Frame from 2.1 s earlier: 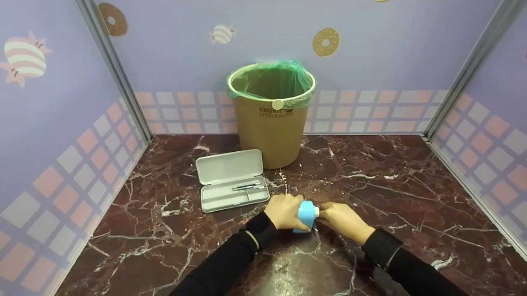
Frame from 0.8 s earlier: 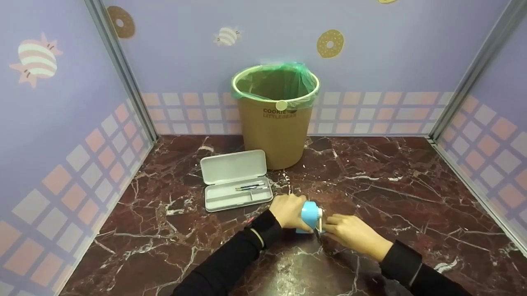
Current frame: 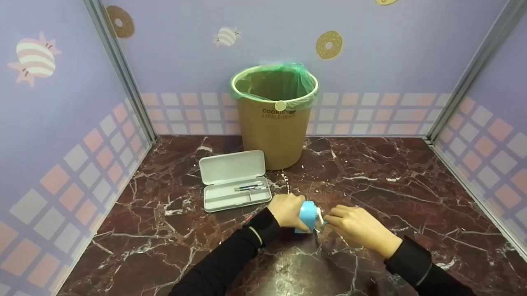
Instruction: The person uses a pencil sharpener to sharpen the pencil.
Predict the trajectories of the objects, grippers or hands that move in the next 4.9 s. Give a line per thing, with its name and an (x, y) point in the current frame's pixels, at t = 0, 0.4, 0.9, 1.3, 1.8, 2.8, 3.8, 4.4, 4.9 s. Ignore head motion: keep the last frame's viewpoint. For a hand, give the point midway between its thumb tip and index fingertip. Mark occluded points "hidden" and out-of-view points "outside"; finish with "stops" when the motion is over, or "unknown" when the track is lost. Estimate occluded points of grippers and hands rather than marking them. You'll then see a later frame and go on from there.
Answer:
white crank handle of the blue pencil sharpener: (320, 217) (321, 214) (321, 207) (320, 205) (318, 206) (319, 214) (319, 222) (320, 220) (321, 217)
right hand: (325, 220) (325, 212) (323, 200) (322, 197) (318, 197) (316, 213) (321, 232) (323, 228) (325, 219)

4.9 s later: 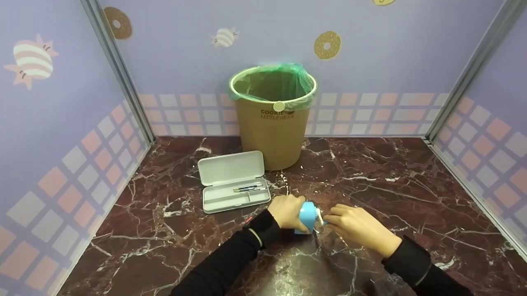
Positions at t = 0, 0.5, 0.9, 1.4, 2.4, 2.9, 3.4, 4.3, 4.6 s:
white crank handle of the blue pencil sharpener: (320, 218) (320, 212) (320, 207) (318, 205) (318, 212) (318, 214) (319, 215) stops
right hand: (324, 220) (322, 207) (321, 200) (321, 195) (316, 204) (317, 216) (317, 222) (321, 228) (322, 224)

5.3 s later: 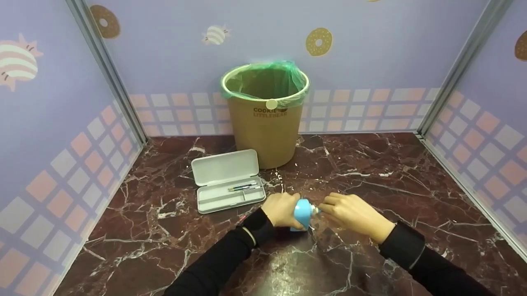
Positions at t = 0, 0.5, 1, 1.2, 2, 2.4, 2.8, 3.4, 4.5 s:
right hand: (320, 208) (315, 194) (314, 193) (313, 193) (312, 218) (312, 223) (314, 226) (318, 223) (315, 194)

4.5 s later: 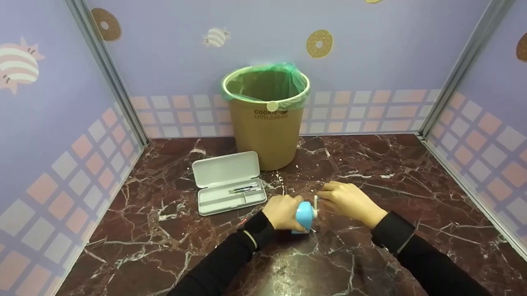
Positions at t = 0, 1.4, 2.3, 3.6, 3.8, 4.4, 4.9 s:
white crank handle of the blue pencil sharpener: (315, 205) (315, 213) (315, 220) (317, 207) (316, 205) (314, 208) (316, 213)
right hand: (316, 196) (314, 217) (315, 229) (317, 201) (316, 196) (312, 200) (314, 212)

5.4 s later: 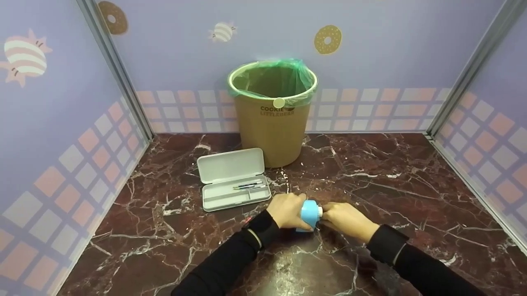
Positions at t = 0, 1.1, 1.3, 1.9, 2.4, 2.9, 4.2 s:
right hand: (319, 219) (324, 215) (324, 208) (320, 192) (316, 199) (320, 211) (325, 216)

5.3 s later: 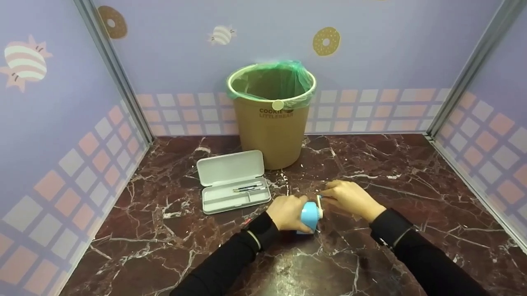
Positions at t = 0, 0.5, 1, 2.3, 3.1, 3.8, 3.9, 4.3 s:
white crank handle of the blue pencil sharpener: (319, 205) (320, 212) (320, 219) (323, 209) (319, 205) (321, 214) (321, 215) (322, 221)
right hand: (318, 195) (317, 206) (319, 225) (324, 205) (317, 196) (319, 219) (320, 222) (321, 229)

